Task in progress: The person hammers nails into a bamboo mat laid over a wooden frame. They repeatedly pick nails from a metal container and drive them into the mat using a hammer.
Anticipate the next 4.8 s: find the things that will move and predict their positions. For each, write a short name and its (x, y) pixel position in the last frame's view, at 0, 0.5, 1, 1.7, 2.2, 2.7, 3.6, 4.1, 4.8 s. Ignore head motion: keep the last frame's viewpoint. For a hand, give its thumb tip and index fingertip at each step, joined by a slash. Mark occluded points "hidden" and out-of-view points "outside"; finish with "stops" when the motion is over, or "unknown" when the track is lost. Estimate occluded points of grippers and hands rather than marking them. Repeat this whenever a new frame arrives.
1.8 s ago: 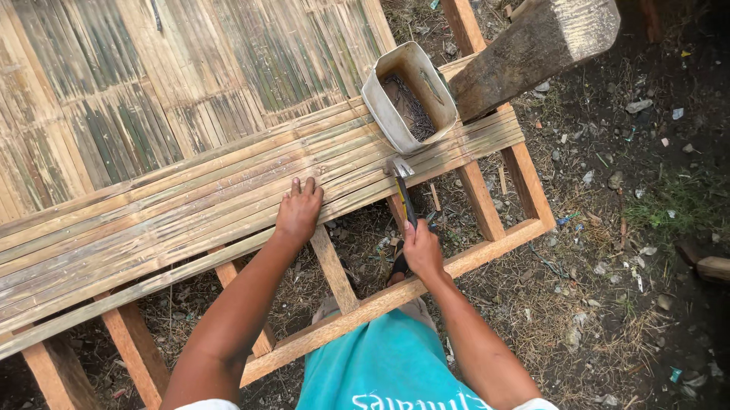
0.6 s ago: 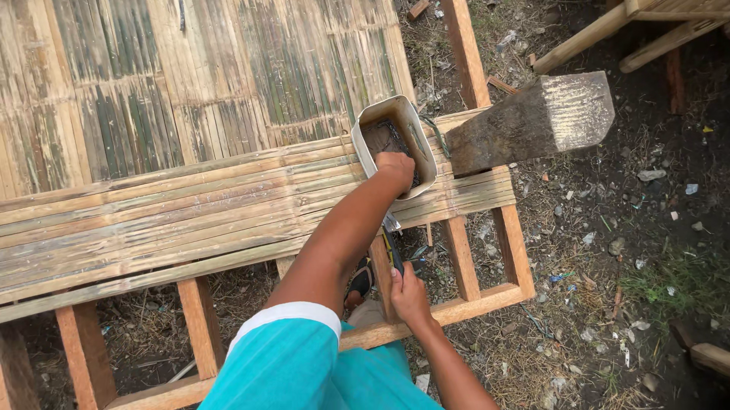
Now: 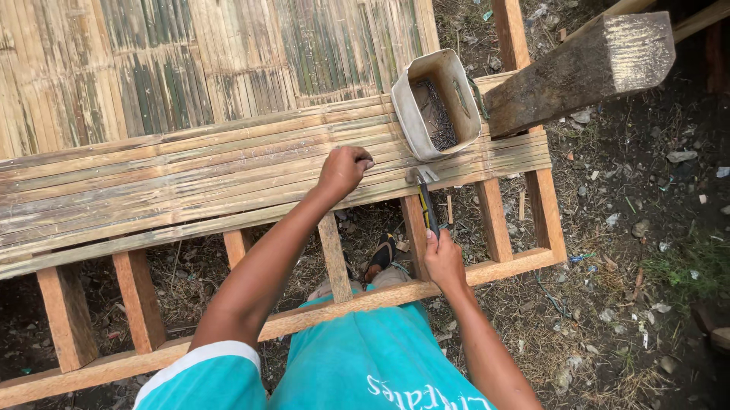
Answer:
claw hammer with black and yellow handle: (428, 205) (438, 211) (451, 201) (425, 206) (415, 207) (441, 196) (433, 202) (437, 195) (440, 207)
left hand: (372, 162)/(371, 160) (403, 188)/(401, 184) (397, 188)/(399, 183) (360, 187)/(359, 195) (353, 191)/(352, 198) (360, 190)/(357, 189) (418, 127)/(420, 126) (435, 117)/(429, 110) (399, 191)/(400, 190)
right hand: (431, 231)/(435, 237) (444, 242)/(447, 249) (452, 237)/(454, 240) (437, 234)/(441, 241) (427, 228)/(430, 229) (440, 232)/(437, 235) (442, 223)/(447, 230) (448, 221)/(452, 231) (454, 239)/(456, 248)

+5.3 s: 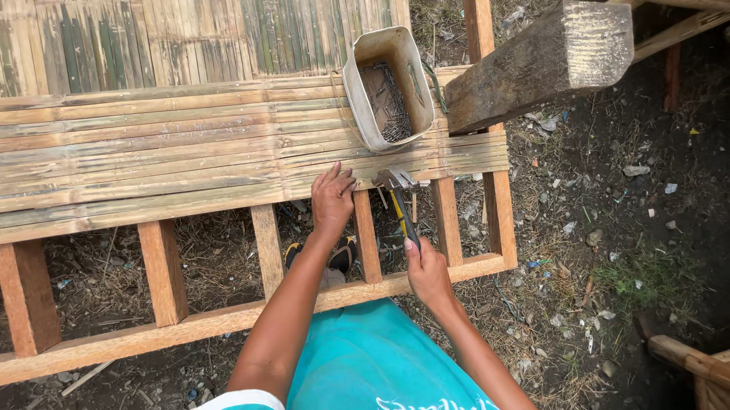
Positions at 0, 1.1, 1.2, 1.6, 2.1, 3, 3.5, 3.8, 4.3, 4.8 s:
claw hammer with black and yellow handle: (400, 207) (395, 212) (387, 205) (386, 207) (382, 208) (350, 198) (297, 204) (303, 203) (296, 219) (284, 198)
off-white rectangular nail container: (388, 90) (388, 90) (388, 90) (388, 90) (362, 115) (378, 104) stops
left hand: (349, 182)/(355, 180) (332, 158)/(320, 128) (330, 159)/(319, 129) (348, 139)/(345, 113) (368, 143)/(367, 144) (270, 134)/(273, 130) (272, 172)/(275, 170) (274, 174)/(277, 172) (261, 184)/(262, 163) (262, 194)/(260, 168)
right hand: (407, 239)/(411, 251) (405, 241)/(403, 244) (395, 237)/(399, 241) (396, 236)/(401, 241) (393, 231)/(400, 237) (362, 239)/(368, 248) (299, 233)/(311, 242) (289, 249)/(299, 257) (276, 234)/(286, 238) (284, 227)/(297, 235)

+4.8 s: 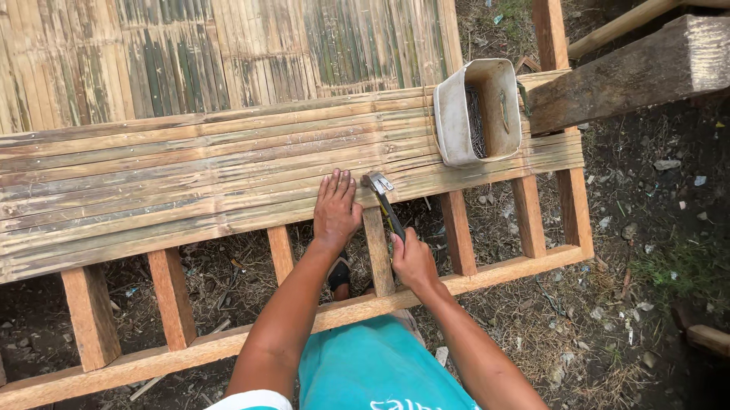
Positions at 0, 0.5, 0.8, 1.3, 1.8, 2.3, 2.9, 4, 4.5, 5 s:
claw hammer with black and yellow handle: (388, 210) (397, 208) (391, 218) (381, 200) (388, 200) (413, 220) (406, 225) (402, 205) (416, 213) (414, 218)
off-white rectangular nail container: (478, 113) (478, 113) (478, 113) (478, 113) (453, 130) (490, 128) stops
left hand: (357, 207)/(353, 182) (351, 207)/(341, 173) (360, 178)/(362, 156) (456, 165)/(453, 161) (441, 163)/(441, 163) (480, 135)/(479, 136) (368, 195)/(368, 191) (356, 216)/(358, 190) (355, 226)/(358, 196) (394, 163)/(401, 147)
right hand: (392, 236)/(400, 243) (406, 237)/(409, 241) (407, 233)/(415, 237) (406, 239)/(407, 233) (414, 234)/(416, 231) (422, 231)/(425, 237) (410, 254)/(415, 260) (404, 236)/(406, 246) (419, 260)/(416, 263) (423, 245)/(428, 249)

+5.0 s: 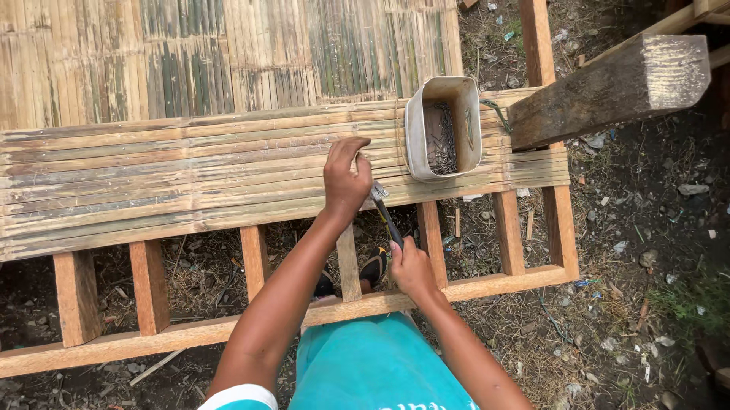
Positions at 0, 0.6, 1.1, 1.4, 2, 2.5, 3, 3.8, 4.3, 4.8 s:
claw hammer with black and yellow handle: (387, 216) (387, 218) (375, 208) (365, 203) (366, 220) (372, 217) (417, 242) (352, 224) (362, 219) (365, 218)
off-white rectangular nail container: (444, 129) (426, 125) (444, 120) (444, 120) (444, 120) (444, 120) (444, 120) (394, 114) (296, 142) (313, 133)
left hand: (359, 159)/(365, 144) (427, 149)/(427, 147) (324, 183)/(324, 169) (326, 201)/(327, 196) (334, 204)/(333, 199) (341, 213)/(337, 197) (330, 212)/(327, 187) (377, 133)/(355, 110) (321, 151)/(320, 149) (328, 145)/(327, 140)
right hand: (393, 243)/(400, 248) (397, 238)/(401, 244) (386, 242)/(389, 243) (381, 238)/(391, 250) (370, 255)/(377, 268) (374, 272)/(377, 277) (386, 283)/(379, 274) (367, 255)/(376, 253) (381, 240)/(390, 247) (378, 244)/(390, 254)

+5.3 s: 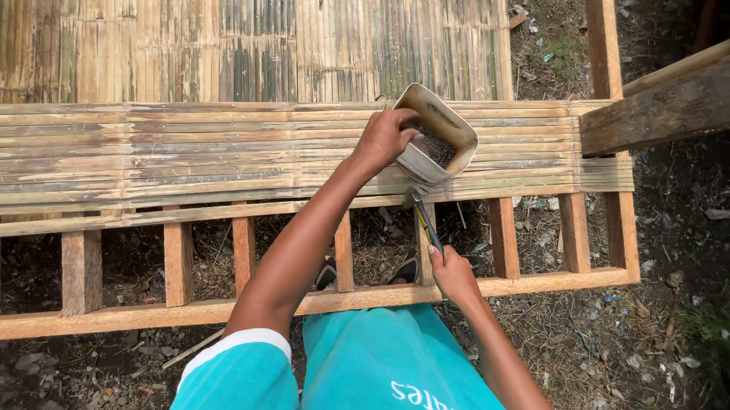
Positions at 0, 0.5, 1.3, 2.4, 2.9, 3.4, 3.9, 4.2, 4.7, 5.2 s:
claw hammer with black and yellow handle: (425, 221) (370, 203) (376, 205) (378, 215) (364, 197) (373, 218) (368, 219) (365, 221) (354, 205) (393, 201)
left hand: (415, 131)/(414, 114) (311, 168)/(308, 168) (343, 182)/(346, 181) (326, 172)/(335, 155) (438, 160)/(435, 159) (422, 144)/(415, 148) (337, 204)/(334, 197) (338, 196)/(339, 196) (330, 194)/(331, 194) (327, 217)/(326, 188)
right hand: (428, 245)/(437, 261) (375, 214)/(385, 235) (364, 240)/(369, 246) (375, 239)/(382, 246) (374, 246)/(383, 234) (382, 237)/(387, 239) (376, 246)/(385, 251) (367, 250)/(374, 262) (353, 245)/(360, 251) (371, 244)/(373, 250)

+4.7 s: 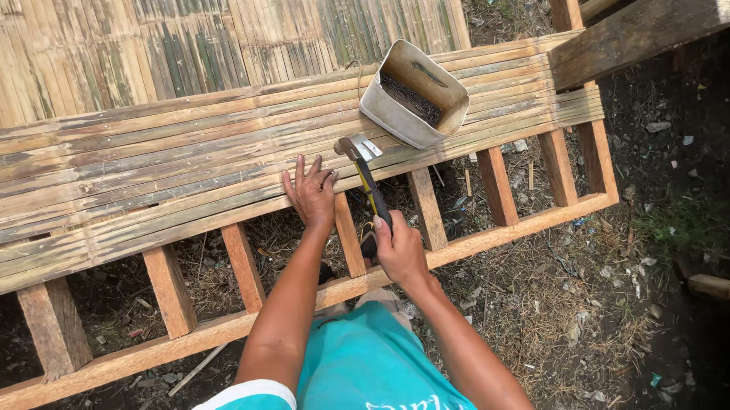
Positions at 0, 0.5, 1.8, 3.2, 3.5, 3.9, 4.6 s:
claw hammer with black and yellow handle: (370, 182) (412, 170) (380, 188) (395, 207) (372, 209) (383, 213) (374, 205)
off-white rectangular nail container: (415, 95) (415, 95) (404, 115) (428, 98) stops
left hand: (331, 177)/(331, 177) (332, 202)/(325, 172) (427, 142)/(424, 137) (343, 183)/(343, 179) (341, 189)/(346, 187) (239, 184)/(257, 182) (237, 192)/(261, 194)
right hand: (378, 224)/(383, 229) (399, 219)/(398, 224) (403, 218)/(405, 212) (398, 257)/(397, 267) (378, 241)/(384, 255) (391, 240)/(397, 252) (382, 219)/(386, 228)

